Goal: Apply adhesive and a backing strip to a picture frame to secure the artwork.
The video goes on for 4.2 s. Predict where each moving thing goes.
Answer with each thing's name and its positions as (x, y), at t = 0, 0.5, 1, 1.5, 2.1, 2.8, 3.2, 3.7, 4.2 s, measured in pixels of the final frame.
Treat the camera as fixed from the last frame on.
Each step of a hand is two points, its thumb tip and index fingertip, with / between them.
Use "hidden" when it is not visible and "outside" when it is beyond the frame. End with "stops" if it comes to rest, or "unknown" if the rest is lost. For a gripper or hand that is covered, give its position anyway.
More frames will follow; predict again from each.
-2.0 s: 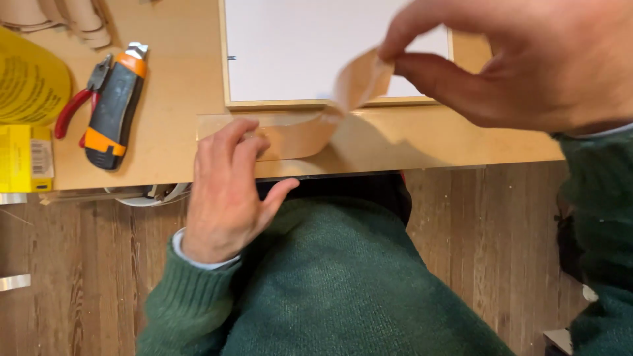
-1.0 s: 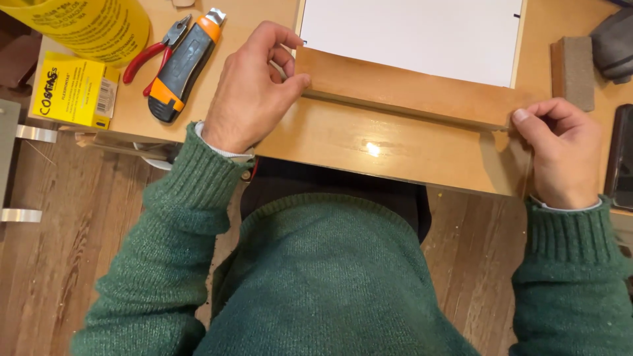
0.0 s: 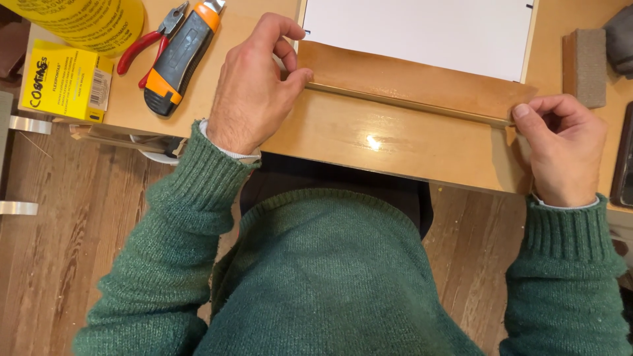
brown paper backing strip: (413, 82) (414, 84) (414, 82) (412, 90) (415, 87) (393, 88) (390, 88) (386, 87) (389, 82)
left hand: (306, 72)/(296, 36) (305, 74)/(297, 38) (272, 69)/(264, 32) (373, 158)/(348, 87) (444, 189)/(419, 104) (450, 186)/(443, 109) (457, 186)/(446, 111) (466, 188)/(453, 114) (519, 208)/(525, 131)
right hand: (518, 110)/(522, 115) (516, 111)/(521, 116) (519, 109)/(523, 113) (524, 109)/(528, 110) (530, 106)/(534, 108) (520, 111)/(526, 113) (521, 113)/(527, 113) (518, 114)/(532, 110) (558, 111)/(574, 105)

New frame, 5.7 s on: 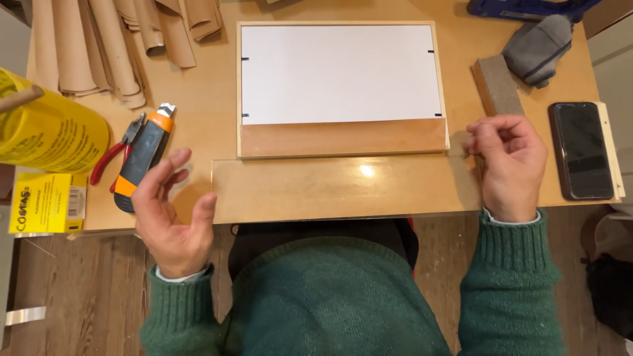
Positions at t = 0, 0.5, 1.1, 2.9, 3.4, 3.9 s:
left hand: (216, 193)/(168, 165) (174, 189)/(143, 190) (163, 189)/(121, 194) (186, 172)/(179, 178) (97, 234)/(79, 240) (187, 162)/(179, 152)
right hand: (482, 127)/(485, 125) (527, 118)/(509, 142) (576, 127)/(531, 159) unknown

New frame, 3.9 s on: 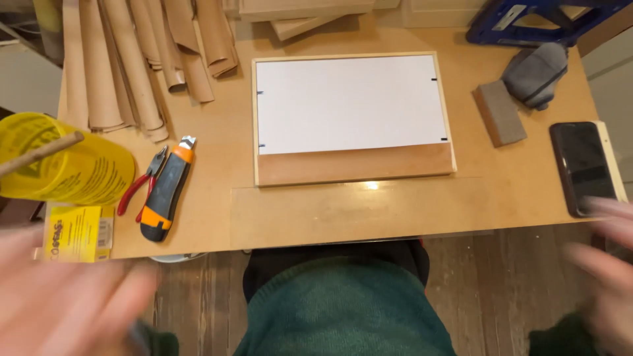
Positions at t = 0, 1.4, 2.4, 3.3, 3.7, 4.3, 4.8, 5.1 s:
grey cloth: (535, 74) (535, 74) (535, 74) (535, 74) (535, 74) (531, 43) (550, 49) (468, 119)
left hand: (191, 189)/(183, 179) (243, 106)/(237, 115) (245, 101)/(234, 123) (242, 97)/(232, 120) stops
right hand: (538, 222)/(560, 206) (245, 166)/(254, 157) (437, 155)/(444, 146) (274, 159)/(283, 154) (317, 157)/(324, 151) (520, 77)/(534, 52) (555, 60)/(571, 37) (470, 135)/(487, 82)

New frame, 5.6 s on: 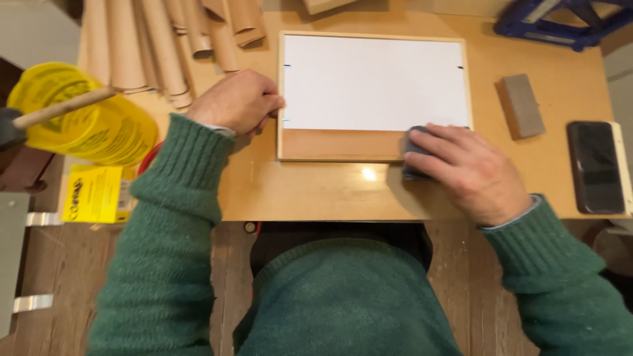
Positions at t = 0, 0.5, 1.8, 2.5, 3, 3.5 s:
grey cloth: (419, 153) (385, 158) (556, 149) stops
right hand: (430, 164)/(408, 151) (394, 164)/(376, 150) (474, 157)/(471, 135) (294, 155)/(292, 149) (296, 195)/(283, 156) (439, 185)/(483, 140)

